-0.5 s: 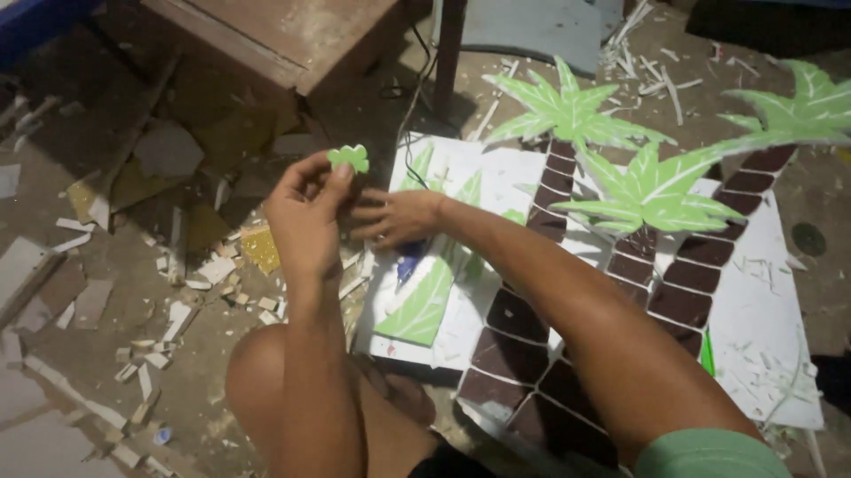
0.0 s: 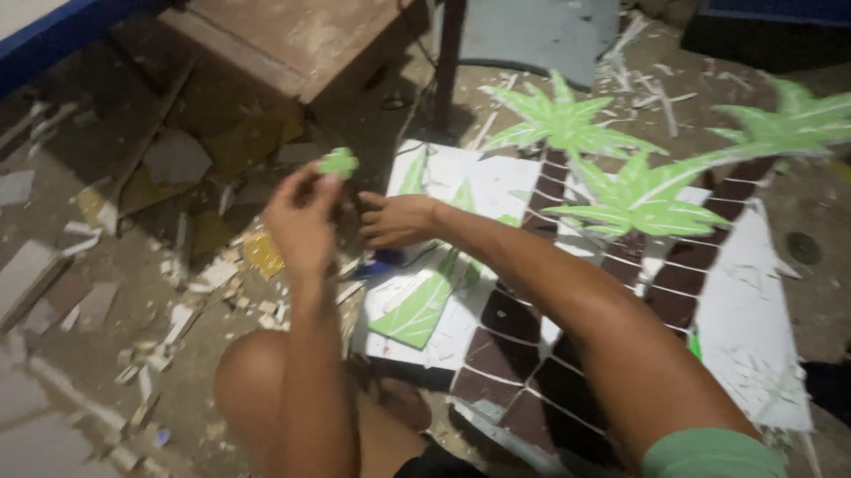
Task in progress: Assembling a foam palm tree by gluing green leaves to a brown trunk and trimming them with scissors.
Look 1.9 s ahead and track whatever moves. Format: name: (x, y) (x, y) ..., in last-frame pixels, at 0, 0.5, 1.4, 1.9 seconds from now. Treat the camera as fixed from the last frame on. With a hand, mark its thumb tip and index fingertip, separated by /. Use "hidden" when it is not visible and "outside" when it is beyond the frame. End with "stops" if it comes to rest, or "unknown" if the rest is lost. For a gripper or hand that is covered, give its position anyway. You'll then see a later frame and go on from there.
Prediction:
small green foam leaf piece: (338, 163) (302, 164) (421, 173) (419, 173)
blue hot glue gun: (383, 259) (434, 179) (491, 167) (484, 169)
left hand: (338, 175)/(317, 168) (295, 187)/(288, 164) (411, 177)/(414, 179) (408, 177)/(414, 179)
right hand: (381, 239)/(369, 243) (441, 204)/(433, 168) (494, 167)/(491, 174) (480, 176)/(486, 181)

